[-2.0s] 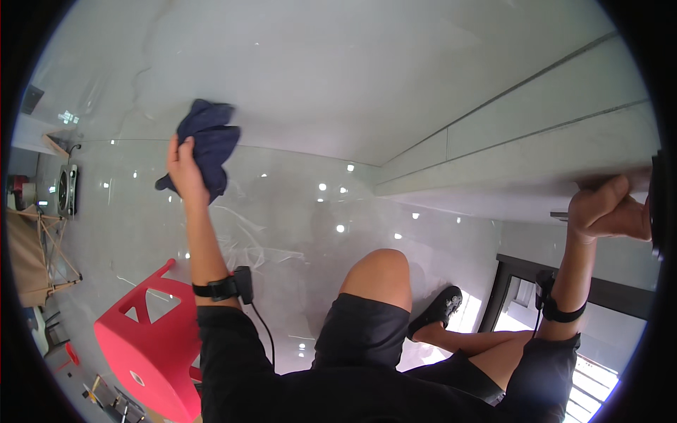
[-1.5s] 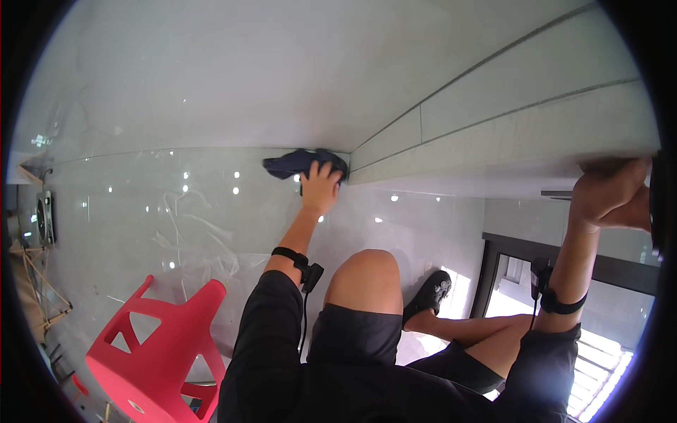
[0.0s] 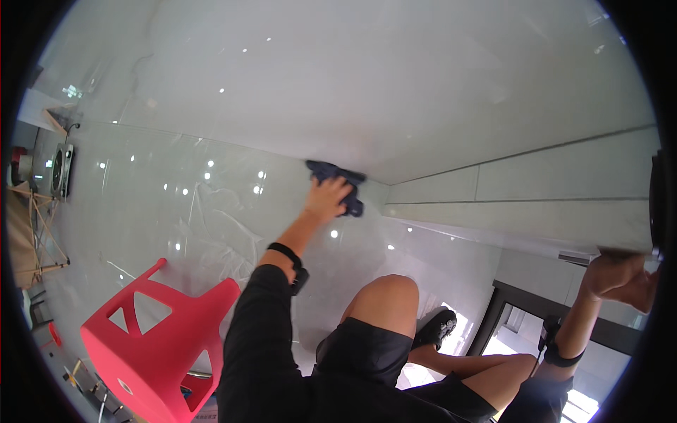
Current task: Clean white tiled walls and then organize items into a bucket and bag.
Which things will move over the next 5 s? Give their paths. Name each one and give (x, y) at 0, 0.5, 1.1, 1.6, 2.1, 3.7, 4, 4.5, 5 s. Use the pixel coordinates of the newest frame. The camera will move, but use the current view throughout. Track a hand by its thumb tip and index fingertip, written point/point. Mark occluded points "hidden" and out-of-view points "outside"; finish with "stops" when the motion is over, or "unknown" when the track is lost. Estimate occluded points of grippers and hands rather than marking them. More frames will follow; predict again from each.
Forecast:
dark navy cleaning cloth: (338, 182) (202, 167) (191, 213) (266, 169) (307, 255) outside outside outside outside
left hand: (343, 207)/(347, 187) (203, 161)/(195, 153) (211, 221)/(202, 207) (293, 188)/(285, 168) (316, 250)/(307, 239) outside outside outside outside

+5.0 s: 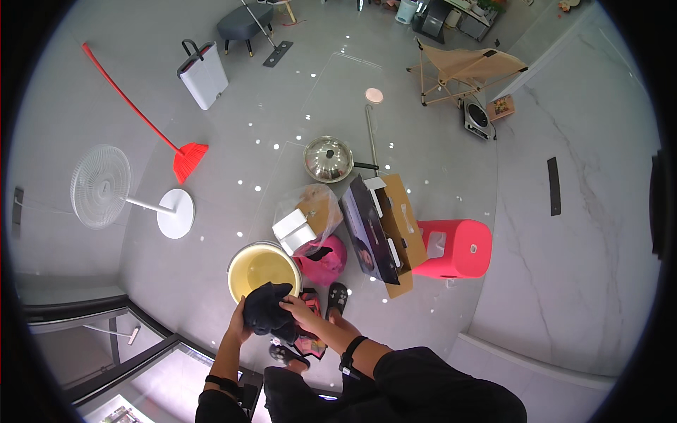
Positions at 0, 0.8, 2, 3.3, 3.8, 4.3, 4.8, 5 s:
dark navy cleaning cloth: (269, 310) (257, 265) (263, 279) (264, 282) (264, 277) (265, 283) (260, 284) (256, 280)
left hand: (243, 296)/(261, 297) (163, 277)/(163, 277) (255, 272)/(263, 273) (255, 275)/(268, 276) (256, 277)/(265, 277) (259, 275)/(254, 282) (257, 277)/(266, 276) (257, 280)/(265, 277)
right hand: (279, 303)/(280, 303) (277, 295)/(279, 294) (259, 277)/(261, 274) (260, 280)/(261, 281) (250, 281)/(254, 282) (275, 276)/(276, 270) (250, 291)/(253, 288) (249, 283)/(253, 283)

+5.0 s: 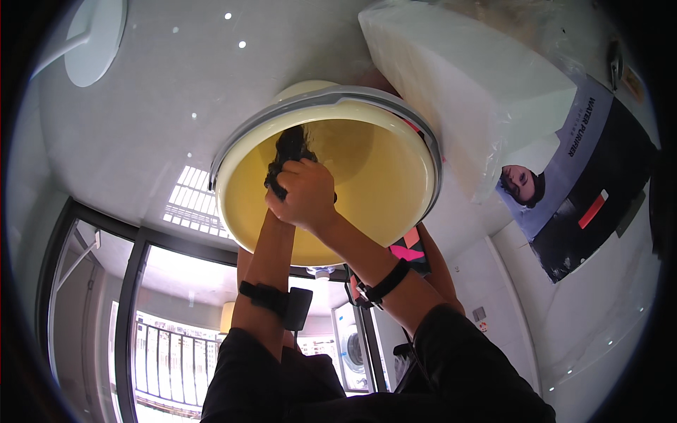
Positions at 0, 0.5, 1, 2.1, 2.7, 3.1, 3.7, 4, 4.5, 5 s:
dark navy cleaning cloth: (289, 159) (321, 150) (324, 154) (299, 137) (308, 169) (308, 212) (297, 199) (301, 200) (321, 207) (311, 197)
left hand: (289, 154)/(308, 145) (311, 152)/(280, 133) (323, 174)/(302, 135) (298, 164)/(278, 130) (271, 184)/(268, 158) (289, 275)/(294, 233) (247, 171)/(288, 156) (253, 178)/(270, 157) (325, 175)/(326, 196) (329, 204)/(319, 197)
right hand: (278, 188)/(290, 188) (349, 117)/(352, 108) (342, 146)/(339, 140) (325, 137)/(327, 125) (330, 201)/(347, 173) (312, 163)/(319, 141) (328, 190)/(314, 181) (334, 181)/(326, 184) (275, 251)/(280, 250) (270, 224)/(271, 219)

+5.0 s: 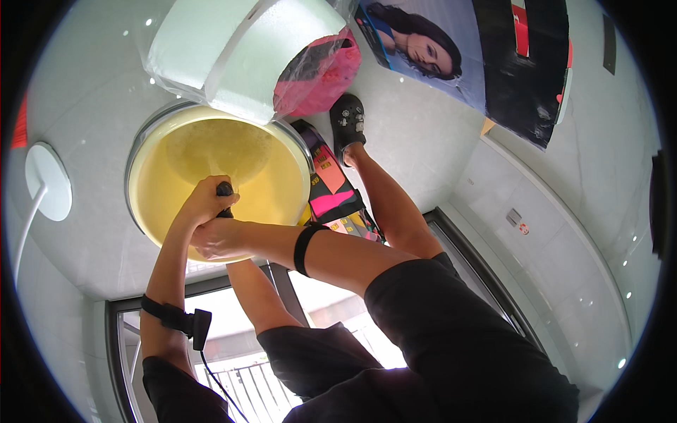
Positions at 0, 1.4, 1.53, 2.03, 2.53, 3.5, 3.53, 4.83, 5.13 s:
dark navy cleaning cloth: (224, 201) (209, 232) (202, 231) (205, 228) (208, 224) outside outside hidden hidden
left hand: (237, 198)/(227, 198) (229, 197)/(219, 216) (216, 197)/(211, 211) (223, 184)/(219, 194) (204, 193)/(216, 201) outside/(164, 422) outside unknown
right hand: (210, 240)/(208, 236) (196, 277)/(197, 269) (184, 264)/(186, 256) (183, 246)/(187, 240) (211, 277)/(207, 273) outside outside unknown

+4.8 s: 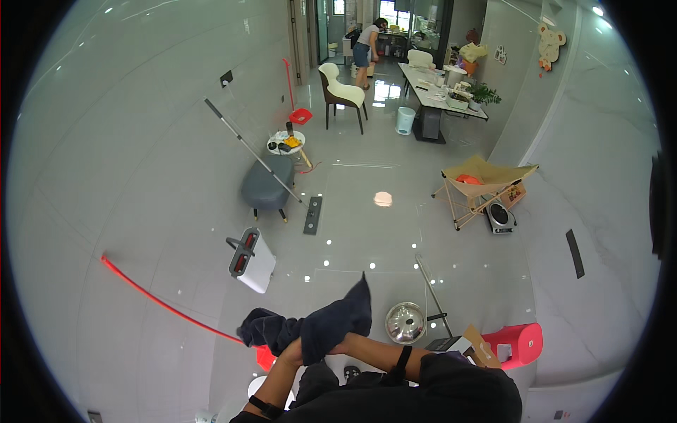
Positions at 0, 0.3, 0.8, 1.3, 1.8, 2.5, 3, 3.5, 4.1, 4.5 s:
dark navy cleaning cloth: (312, 326) (350, 215) (348, 160) (331, 130) (316, 120) (303, 138) (318, 135) (319, 138) (319, 138) (309, 131)
left hand: (314, 326)/(331, 324) (278, 255)/(285, 253) (345, 155)/(347, 157) (330, 130)/(327, 130) (306, 117)/(312, 120) (305, 133)/(310, 138) (322, 126)/(325, 130) (324, 126)/(327, 130) (325, 126)/(328, 130) (315, 121)/(314, 125)
right hand: (319, 318)/(306, 320) (348, 229)/(346, 222) (334, 153)/(336, 154) (316, 120)/(318, 119) (328, 114)/(327, 119) (283, 122)/(283, 121) (277, 140)/(279, 139) stops

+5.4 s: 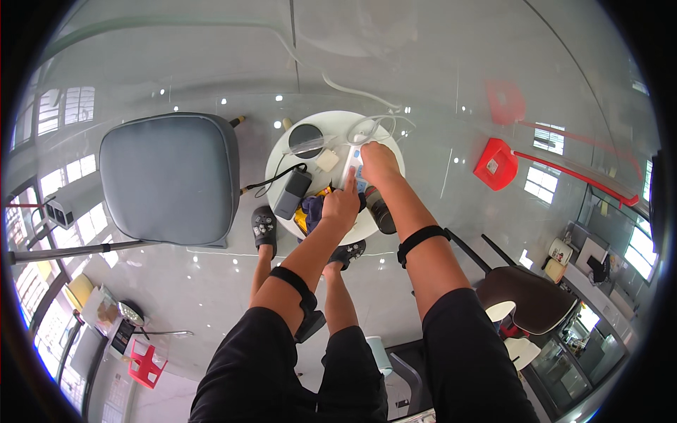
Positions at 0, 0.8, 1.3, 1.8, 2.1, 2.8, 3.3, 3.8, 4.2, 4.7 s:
dark navy cleaning cloth: (314, 207) (301, 266) (271, 290) (245, 303) (226, 316) (233, 410) outside hidden outside outside
white charger plug: (360, 158) (312, 233) (259, 306) (225, 354) (211, 353) (198, 420) outside hidden hidden hidden
dark gray power bank: (293, 194) (293, 194) (293, 194) (300, 185) (285, 257) outside outside hidden hidden hidden
red charging cable: (280, 224) (280, 224) (280, 224) (280, 224) (267, 226) (283, 356) outside outside outside (115, 408)
left hand: (343, 204)/(351, 178) (310, 284)/(312, 251) (266, 320)/(266, 305) (248, 363)/(247, 360) (234, 363)/(233, 359) outside/(222, 405) outside unknown
right hand: (369, 167)/(367, 159) (309, 239)/(322, 227) (231, 313)/(252, 306) (287, 186)/(314, 187) (281, 265)/(297, 238) outside outside (183, 401)/(182, 396) (107, 358)/(104, 354) (64, 324)/(64, 321)

